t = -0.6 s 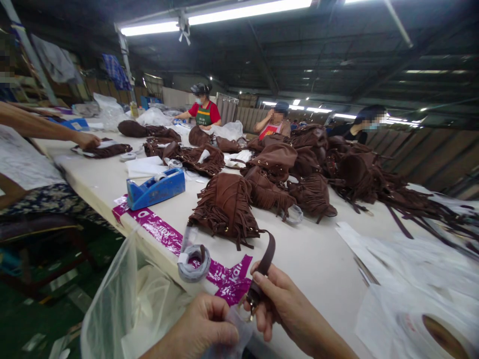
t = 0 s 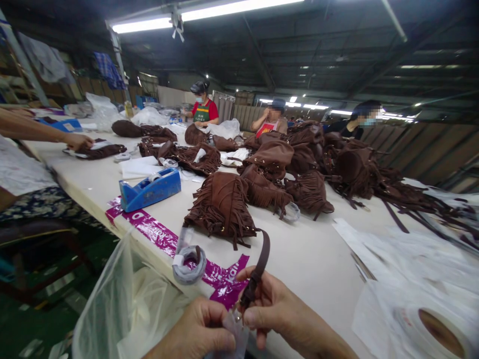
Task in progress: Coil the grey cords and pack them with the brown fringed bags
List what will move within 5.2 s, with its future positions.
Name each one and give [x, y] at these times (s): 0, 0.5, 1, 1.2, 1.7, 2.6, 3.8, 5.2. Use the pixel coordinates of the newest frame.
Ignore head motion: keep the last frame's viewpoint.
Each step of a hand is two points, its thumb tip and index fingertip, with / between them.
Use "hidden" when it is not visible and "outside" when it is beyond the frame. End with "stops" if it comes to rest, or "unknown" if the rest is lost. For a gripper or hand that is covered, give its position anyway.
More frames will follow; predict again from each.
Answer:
brown bag strap with buckle: [260, 267] [260, 269] [267, 270] [270, 271] [265, 268] [264, 267] [274, 275] [267, 273]
translucent protective sleeve: [235, 335] [240, 341] [244, 342] [239, 339] [236, 340] [236, 334] [233, 345] [238, 346]
left hand: [231, 347]/[236, 346] outside [250, 345]/[253, 358] [250, 329]/[256, 349] [247, 325]/[250, 332] [248, 323]/[243, 324] [238, 340]/[233, 349] [248, 328]/[250, 340]
right hand: [243, 323]/[238, 285] [241, 317]/[239, 301] [247, 325]/[240, 297] [249, 323]/[240, 294] [249, 313]/[247, 297] [241, 303]/[241, 283] [256, 310]/[250, 286] [251, 317]/[244, 278]

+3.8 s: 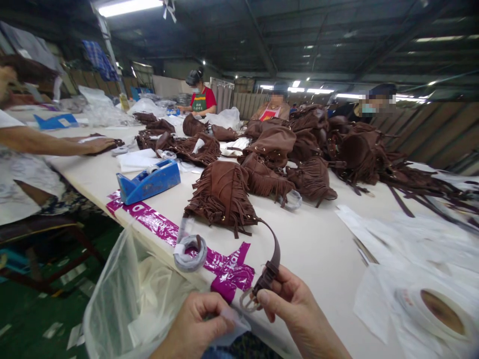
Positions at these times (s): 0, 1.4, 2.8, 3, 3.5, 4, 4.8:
brown bag strap with buckle: [274, 261] [267, 259] [270, 260] [269, 259] [272, 257] [271, 255] [265, 243]
translucent protective sleeve: [234, 327] [238, 328] [264, 310] [266, 308] [267, 293] [266, 281] [266, 245]
left hand: [239, 322]/[234, 330] [248, 312]/[250, 322] [265, 295]/[273, 314] [268, 288]/[275, 296] [267, 285]/[261, 279] [264, 275]/[254, 278] [263, 224]/[254, 230]
right hand: [255, 295]/[250, 272] [250, 301]/[244, 264] [269, 297]/[267, 273] [271, 293]/[269, 267] [274, 278]/[271, 256] [275, 276]/[268, 251] [272, 224]/[271, 213]

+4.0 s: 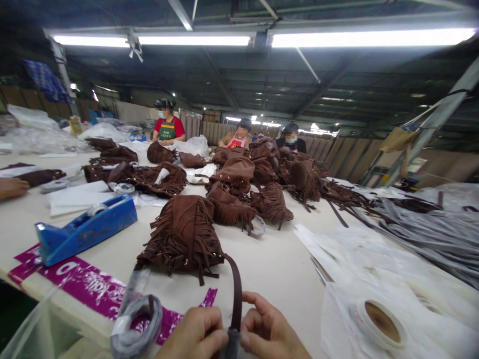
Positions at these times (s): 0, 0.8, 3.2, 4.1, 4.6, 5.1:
brown bag strap with buckle: [237, 304] [232, 286] [279, 273] [290, 311] [291, 282] [273, 264]
translucent protective sleeve: [233, 344] [233, 289] [279, 273] [290, 311] [291, 282] [273, 264]
left hand: [230, 336]/[218, 345] [229, 263]/[220, 272] [260, 251]/[266, 260] [265, 271]/[281, 272] [269, 266]/[270, 276] [257, 245]/[269, 248]
right hand: [241, 335]/[235, 297] [238, 263]/[237, 248] unknown

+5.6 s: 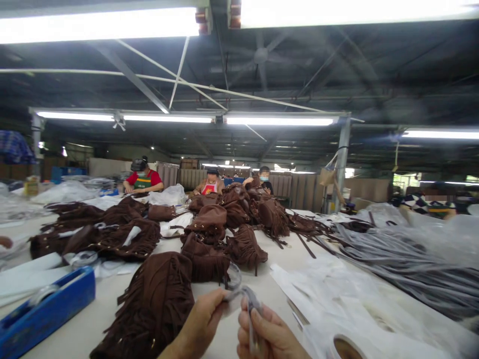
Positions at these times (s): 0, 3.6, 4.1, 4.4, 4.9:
brown bag strap with buckle: [249, 299] hidden hidden [223, 355] outside
translucent protective sleeve: [249, 299] hidden hidden [223, 355] outside

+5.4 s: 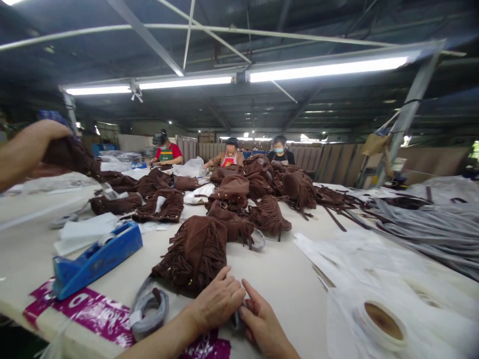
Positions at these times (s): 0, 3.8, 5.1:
brown bag strap with buckle: [237, 318] [228, 305] hidden
translucent protective sleeve: [237, 318] [230, 305] hidden
grey cardboard strip: hidden [278, 288] [280, 314]
grey cardboard strip: hidden [281, 282] [296, 291]
left hand: [240, 300]/[244, 301] [224, 313]/[228, 308] unknown
right hand: [238, 306]/[242, 281] [295, 296]/[291, 297] [312, 298]/[306, 289]

